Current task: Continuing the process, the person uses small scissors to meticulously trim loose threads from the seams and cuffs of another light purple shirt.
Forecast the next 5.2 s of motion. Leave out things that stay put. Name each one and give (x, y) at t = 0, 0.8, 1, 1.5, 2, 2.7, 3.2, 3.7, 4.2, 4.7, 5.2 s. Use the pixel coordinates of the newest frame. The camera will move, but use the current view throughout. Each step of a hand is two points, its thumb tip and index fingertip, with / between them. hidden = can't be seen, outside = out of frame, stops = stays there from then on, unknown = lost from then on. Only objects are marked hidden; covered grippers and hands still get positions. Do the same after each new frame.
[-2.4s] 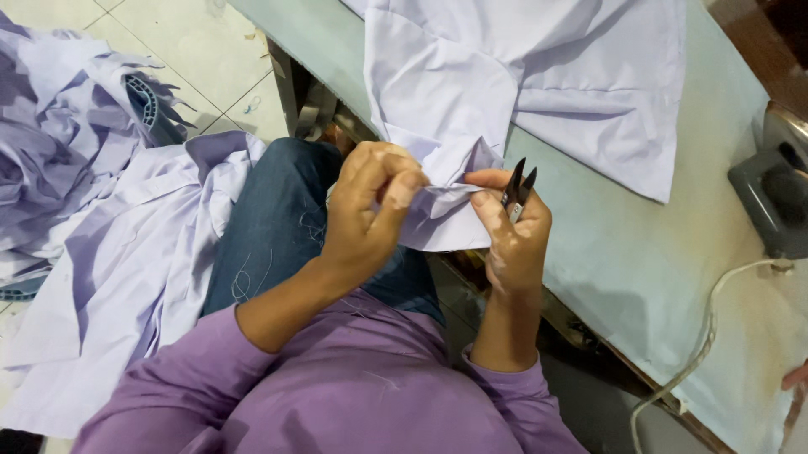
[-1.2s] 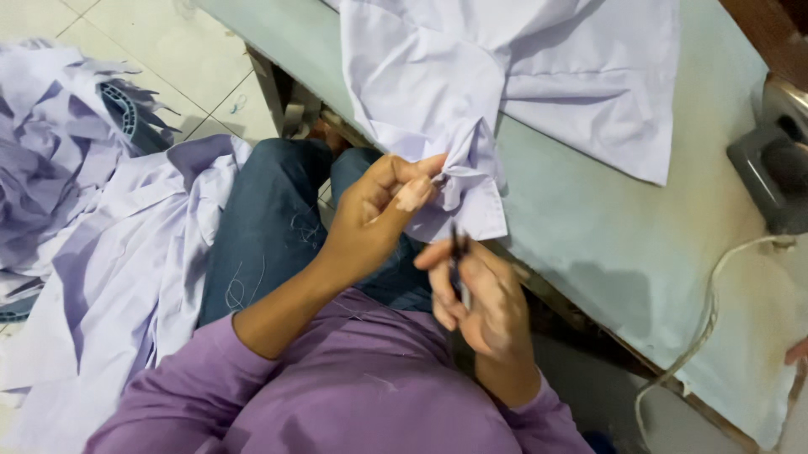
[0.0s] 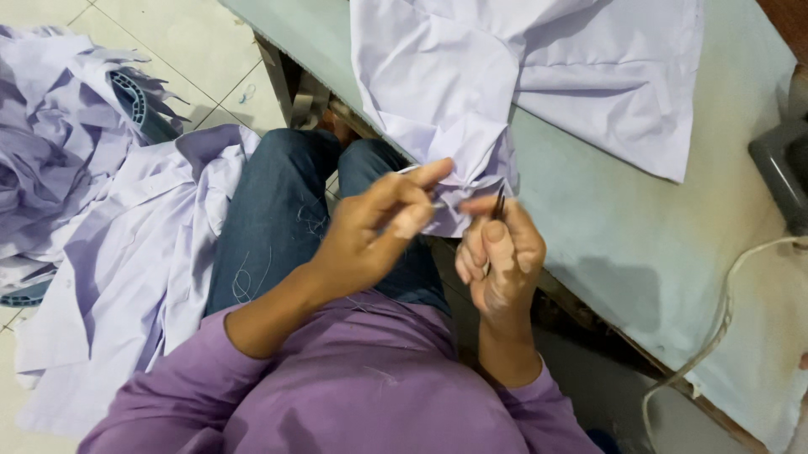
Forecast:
small black thread snips: (497, 214) (497, 196) (464, 171) (471, 166) (472, 163) (478, 164) (507, 241) (451, 138) (475, 234) (508, 231) (490, 196)
light purple shirt: (508, 76) (501, 85) (500, 79) (504, 82) (505, 85) (496, 76) (499, 94) (512, 102) (507, 108) (495, 106) (496, 103)
left hand: (418, 207)/(423, 214) (367, 217)/(375, 194) (336, 206)/(373, 212) (369, 230)/(360, 200) (243, 324)/(266, 373) (387, 198)/(401, 204) (368, 192)/(366, 177) (388, 200)/(392, 220) (408, 200)/(406, 186) (402, 204)/(385, 170) (430, 225)/(428, 200)
right hand: (489, 219)/(466, 204) (458, 191)/(460, 160) (433, 169)/(438, 142) (440, 163)/(444, 141) (441, 162)/(444, 143) (453, 164)/(452, 148) (464, 232)/(456, 237) (449, 142)/(447, 114) (439, 215)/(439, 213) (459, 227)/(462, 229) (449, 189)/(461, 225)

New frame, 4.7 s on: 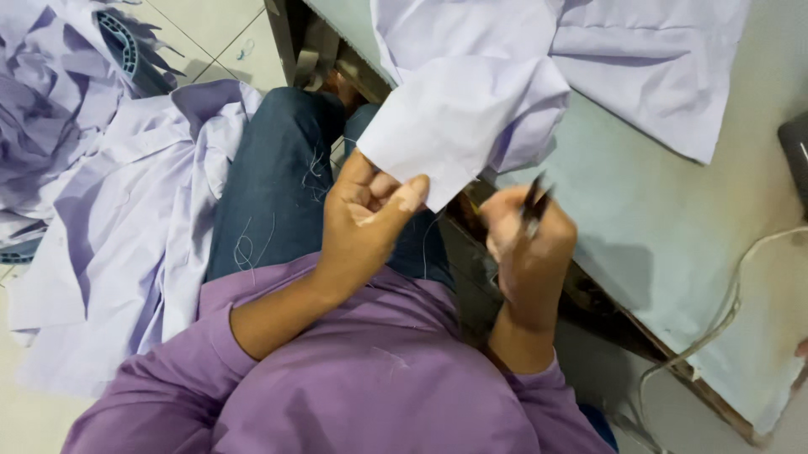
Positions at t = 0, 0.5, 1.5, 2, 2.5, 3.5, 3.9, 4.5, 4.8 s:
small black thread snips: (533, 209) (517, 171) (506, 222) (482, 209) (480, 210) (477, 211) (475, 212) (493, 203) (492, 200)
left hand: (424, 175)/(406, 137) (454, 199)/(452, 172) (423, 179)/(424, 178) (420, 190)/(425, 202) (419, 188)/(421, 201) (423, 196)/(428, 208) (424, 195)/(424, 215) (424, 205)/(429, 216) (428, 215)/(427, 231)
right hand: (481, 203)/(482, 205) (473, 161)/(483, 201) (469, 217)/(478, 204) (462, 207)/(471, 199) (461, 207)/(469, 202) (458, 209)/(468, 209) (454, 212)/(470, 211) (477, 199)/(478, 202) (457, 185)/(463, 176)

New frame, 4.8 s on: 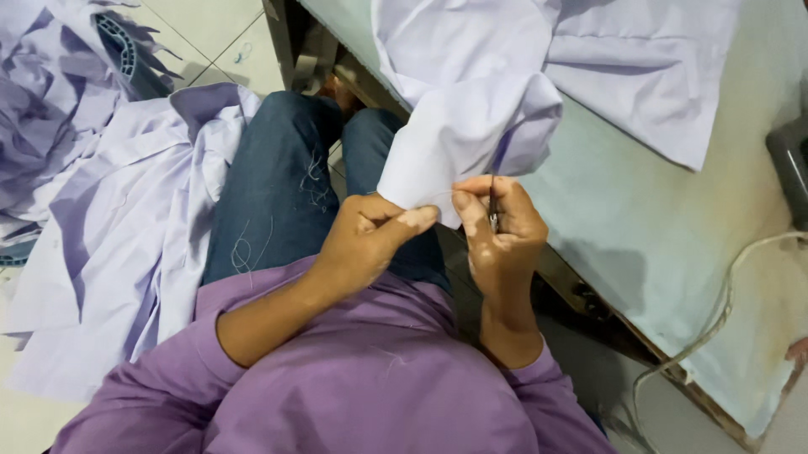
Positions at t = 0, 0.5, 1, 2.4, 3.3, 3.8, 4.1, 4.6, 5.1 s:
small black thread snips: (492, 207) (494, 219) (483, 220) (464, 203) (482, 236) (504, 242) (500, 233) (485, 232) (492, 215)
left hand: (429, 221)/(428, 237) (429, 221)/(428, 237) (432, 220)/(428, 241) (434, 206)/(439, 185) (410, 207)/(431, 211) (395, 169)/(410, 179) (407, 173)/(417, 178) (421, 175)/(431, 178) (423, 180)/(431, 182)
right hand: (458, 192)/(464, 183) (454, 197)/(464, 186) (445, 195)/(454, 181) (463, 212)/(466, 178) (451, 222)/(454, 228) (460, 231)/(454, 237) (472, 233)/(475, 215) (463, 220)/(472, 219) (472, 210)/(474, 215)

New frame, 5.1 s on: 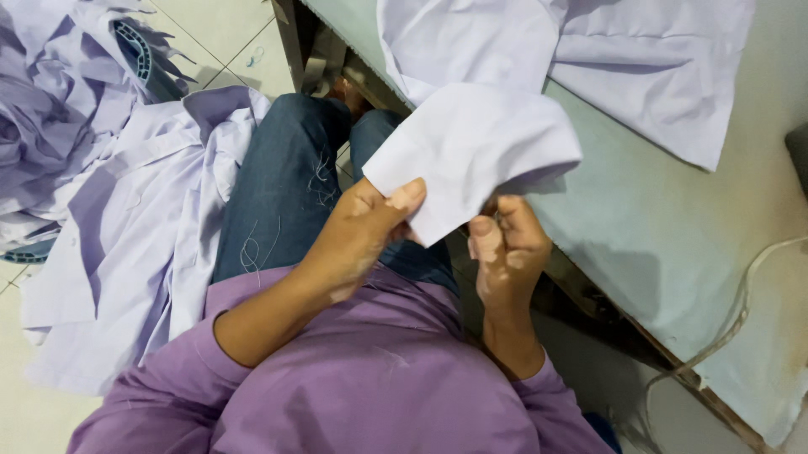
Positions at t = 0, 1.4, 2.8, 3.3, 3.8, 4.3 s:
small black thread snips: (496, 217) (500, 214) (494, 202) (532, 211) (498, 216) (495, 215)
left hand: (425, 183)/(434, 185) (443, 190)/(412, 148) (370, 163)/(403, 166) (370, 157)/(390, 166) (378, 156)/(397, 159) (374, 153)/(398, 152)
right hand: (476, 213)/(478, 217) (476, 194)/(464, 189) (466, 202)/(452, 193) (500, 189)/(477, 195) (451, 216)/(444, 216) (467, 210)/(480, 191)

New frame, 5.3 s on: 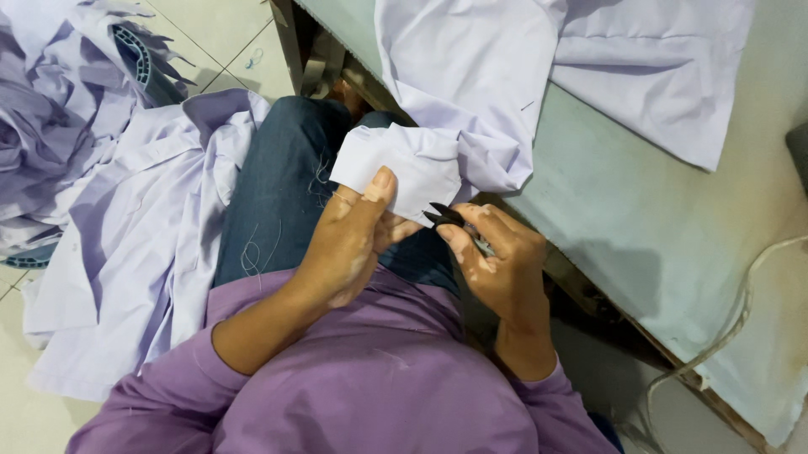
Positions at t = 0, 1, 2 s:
small black thread snips: (457, 224) (485, 272) (497, 219)
left hand: (389, 172)/(415, 167) (398, 174)/(415, 164) (407, 178)/(421, 175)
right hand: (441, 224)/(450, 210) (432, 260)/(442, 273) (456, 204)/(458, 205)

